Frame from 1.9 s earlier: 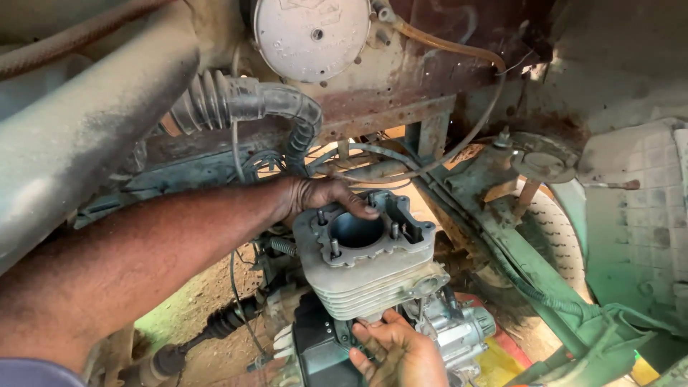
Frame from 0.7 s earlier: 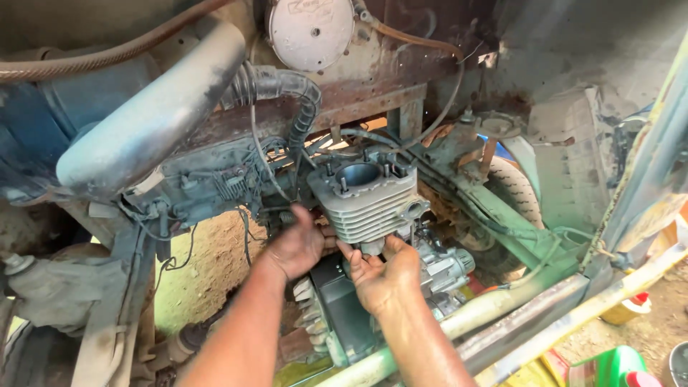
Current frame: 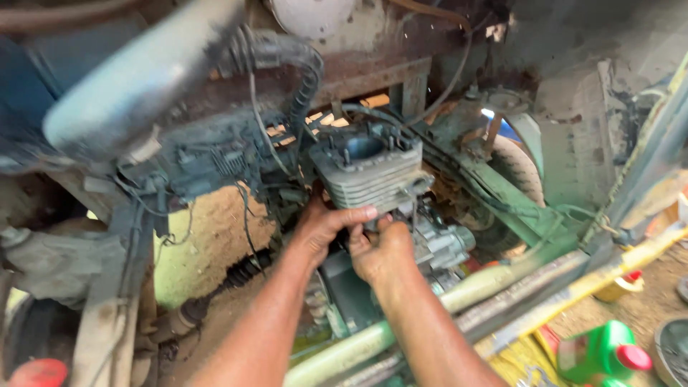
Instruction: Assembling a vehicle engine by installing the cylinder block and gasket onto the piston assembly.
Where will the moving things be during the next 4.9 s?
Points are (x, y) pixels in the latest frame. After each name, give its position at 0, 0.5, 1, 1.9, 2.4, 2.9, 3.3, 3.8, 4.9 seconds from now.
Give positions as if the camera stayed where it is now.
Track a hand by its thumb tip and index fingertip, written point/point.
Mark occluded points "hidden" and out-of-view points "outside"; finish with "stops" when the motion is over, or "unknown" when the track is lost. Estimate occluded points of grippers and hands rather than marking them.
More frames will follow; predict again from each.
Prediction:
left hand: (368, 213)/(349, 172) (371, 213)/(347, 171) (307, 189)/(340, 176) (302, 126)/(354, 157) (332, 139)/(358, 165) (337, 104)/(377, 141) (354, 120)/(372, 140) (353, 118)/(377, 147) (356, 124)/(372, 147)
right hand: (384, 217)/(375, 208) (386, 213)/(374, 204) (390, 216)/(369, 206) (390, 208)/(366, 204) (399, 188)/(406, 208) (396, 155)/(412, 181) (393, 150)/(411, 181) (390, 153)/(408, 177) (395, 157)/(416, 184)

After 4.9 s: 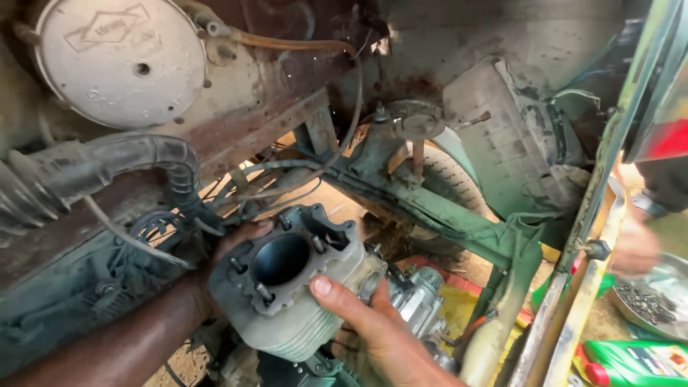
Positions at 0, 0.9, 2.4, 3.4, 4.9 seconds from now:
finned metal cylinder block: (290, 281) (277, 291) stops
left hand: (255, 228)/(288, 246) (253, 227)/(292, 251) (251, 228)/(274, 245) (259, 224)/(285, 244) (260, 243)/(279, 251)
right hand: (324, 284)/(358, 273) (302, 299)/(336, 272) (316, 337)/(353, 314) (318, 308)/(335, 305) (316, 308)/(341, 280)

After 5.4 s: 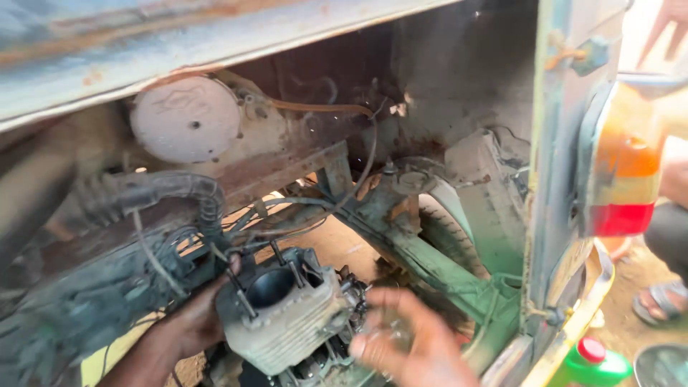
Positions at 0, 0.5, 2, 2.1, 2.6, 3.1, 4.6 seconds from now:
finned metal cylinder block: (282, 310) (314, 346) (312, 338) (312, 337) (312, 322) (324, 339) hidden
timing chain with guide wire: hidden hidden (295, 245) (297, 244) (305, 236) (310, 258) hidden
left hand: (233, 261)/(264, 287) (273, 363)/(258, 343) (252, 239)/(263, 245) (253, 239)/(263, 245) (259, 241)/(264, 247) (256, 239)/(265, 246) (390, 257)/(384, 252)
right hand: (354, 341)/(369, 296) (321, 298)/(312, 290) (330, 319)/(307, 239) (328, 319)/(302, 239) (325, 316)/(305, 245) (337, 328)/(326, 263) (330, 254)/(330, 248)

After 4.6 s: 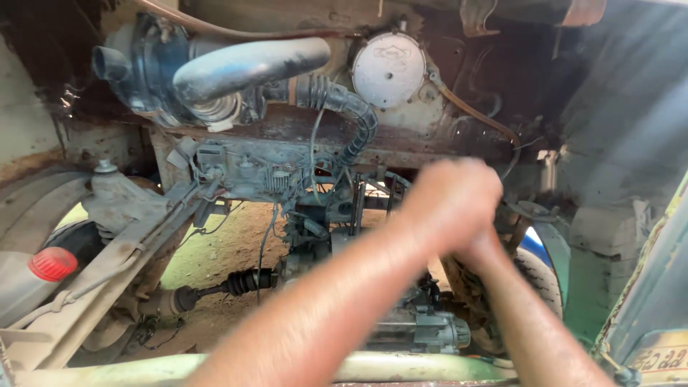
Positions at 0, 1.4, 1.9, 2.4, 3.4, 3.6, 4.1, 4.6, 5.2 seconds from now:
finned flywheel fan: hidden (271, 297) (271, 297) (271, 297) (272, 310) (272, 314) (272, 316) (276, 314) (269, 322)
right hand: (421, 204)/(423, 203) (366, 273)/(374, 238) (352, 184)/(350, 170) (362, 182)/(343, 187) (352, 177)/(332, 204) (354, 177)/(333, 203) (351, 182)/(337, 202) (354, 181)/(337, 202) (387, 281)/(419, 251)

